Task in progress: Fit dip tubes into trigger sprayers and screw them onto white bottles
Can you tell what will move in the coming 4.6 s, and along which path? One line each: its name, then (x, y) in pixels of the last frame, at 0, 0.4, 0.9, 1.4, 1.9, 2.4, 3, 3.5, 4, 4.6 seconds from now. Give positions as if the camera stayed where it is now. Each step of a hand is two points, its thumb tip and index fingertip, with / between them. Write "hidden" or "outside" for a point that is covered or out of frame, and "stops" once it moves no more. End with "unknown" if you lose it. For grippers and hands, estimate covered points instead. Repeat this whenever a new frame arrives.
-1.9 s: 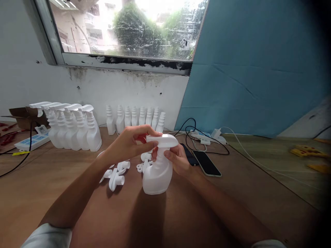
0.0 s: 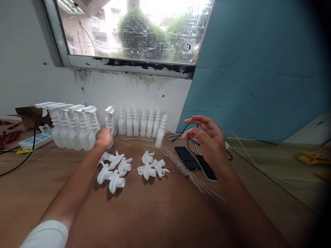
white trigger sprayer head: (125, 165) (125, 165) (125, 165) (125, 165) (125, 165) (133, 165) (156, 190) (153, 193) (154, 197) (153, 195)
right hand: (194, 128)/(194, 120) (190, 130)/(191, 123) (186, 131)/(187, 124) (141, 179)/(139, 174) (145, 167)/(141, 166) (151, 155)/(148, 153) (160, 186)/(154, 187) (156, 198)/(153, 193) (155, 201)/(150, 194) (160, 202)/(153, 199)

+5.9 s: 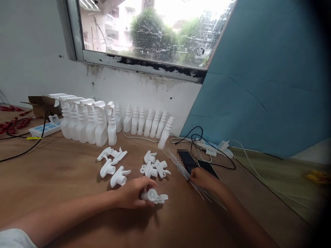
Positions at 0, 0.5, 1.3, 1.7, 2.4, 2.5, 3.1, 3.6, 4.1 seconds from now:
translucent dip tube: hidden (179, 177) (179, 174) (175, 177) (169, 173) (170, 177) (167, 177) (168, 172) (169, 165)
left hand: (152, 208)/(156, 189) (154, 208)/(159, 197) stops
right hand: (194, 180)/(193, 182) (181, 170)/(183, 171) (174, 177)/(174, 178) (172, 182)/(172, 182) (165, 181)/(164, 177) (163, 183)/(161, 183) (165, 183)/(165, 177) (167, 176)/(167, 170) (169, 166)/(169, 163)

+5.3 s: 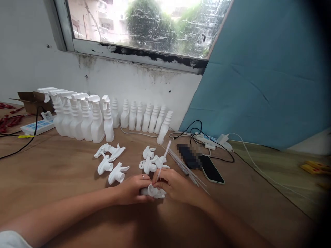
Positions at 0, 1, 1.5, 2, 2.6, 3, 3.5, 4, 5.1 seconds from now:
white trigger sprayer head: (153, 192) (152, 192) (153, 192) (160, 180) (193, 167) (237, 164) (300, 140) (205, 128) (172, 147)
translucent dip tube: (162, 163) (164, 175) (159, 170) (160, 147) (200, 140) (199, 138) (207, 130) (182, 130) hidden
white plastic bottle: (164, 127) (164, 127) (164, 127) (164, 127) (164, 127) (165, 126) (149, 126) (152, 152) (163, 185)
left hand: (153, 202)/(157, 191) (154, 202)/(157, 193) (153, 200)/(157, 192) (161, 183)/(159, 158) (169, 120)/(163, 112) (171, 121)/(170, 113) (156, 127)/(158, 117) (171, 148)/(173, 134) (170, 168)/(172, 164)
right hand: (157, 184)/(156, 189) (155, 187)/(157, 189) (154, 186)/(155, 189) (173, 187)/(162, 175) (187, 169)/(191, 154) (232, 168)/(227, 150) (299, 143)/(272, 122) (205, 127)/(189, 126) (175, 154)/(164, 130)

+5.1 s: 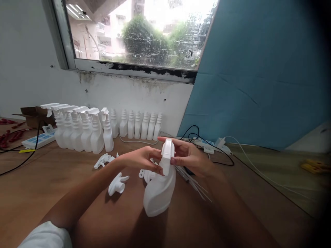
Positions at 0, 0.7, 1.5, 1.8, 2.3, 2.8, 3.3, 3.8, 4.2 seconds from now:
white trigger sprayer head: (167, 154) (160, 162) (164, 164) (167, 163) (165, 164) (165, 163) (166, 164) (164, 165) (164, 165)
white plastic bottle: (159, 192) (151, 195) (153, 193) (155, 191) (157, 191) (157, 192) (158, 193) (156, 197) (154, 194)
left hand: (166, 174)/(168, 171) (157, 169)/(167, 155) (156, 158)/(172, 156) (158, 160)/(173, 155) (157, 161)/(170, 156) (157, 161)/(170, 157) (157, 162)/(168, 158) (158, 165)/(169, 159) (158, 166)/(169, 161)
right hand: (169, 161)/(159, 139) (160, 174)/(153, 170) (165, 171)/(151, 171) (161, 179)/(156, 167) (162, 174)/(156, 166) (162, 178)/(155, 166) (160, 178)/(157, 165) (158, 178)/(157, 165) (162, 177)/(155, 168)

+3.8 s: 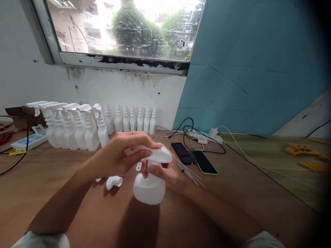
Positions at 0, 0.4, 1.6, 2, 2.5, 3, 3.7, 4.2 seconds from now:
white trigger sprayer head: (157, 155) (156, 155) (5, 115) (21, 115) stops
white plastic bottle: (149, 185) (149, 183) (36, 144) (42, 142) stops
left hand: (150, 155)/(161, 149) (150, 156)/(161, 150) (50, 143)/(28, 151) (53, 148)/(26, 144) unknown
right hand: (151, 168)/(150, 156) (155, 166)/(149, 159) (169, 177)/(165, 177) (162, 182)/(157, 184) (161, 182)/(157, 186) (161, 185)/(157, 189) (138, 169)/(138, 168) (136, 171)/(138, 173)

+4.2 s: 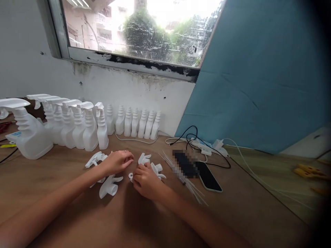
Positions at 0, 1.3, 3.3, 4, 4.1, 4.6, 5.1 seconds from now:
white trigger sprayer head: (143, 172) (146, 199) (146, 206) (148, 203) stops
translucent dip tube: hidden hidden hidden hidden hidden (184, 163) (172, 165)
left hand: (132, 160)/(134, 160) (145, 205)/(148, 195) (143, 211)/(146, 211) (140, 210)/(147, 195) (141, 212)/(150, 197) (144, 212)/(151, 201) (144, 211)/(151, 201)
right hand: (134, 179)/(136, 181) (156, 202)/(149, 202) (149, 212)/(148, 210) (184, 171)/(182, 172) (184, 173)/(183, 175) (181, 166)/(183, 167) (166, 174)/(168, 176)

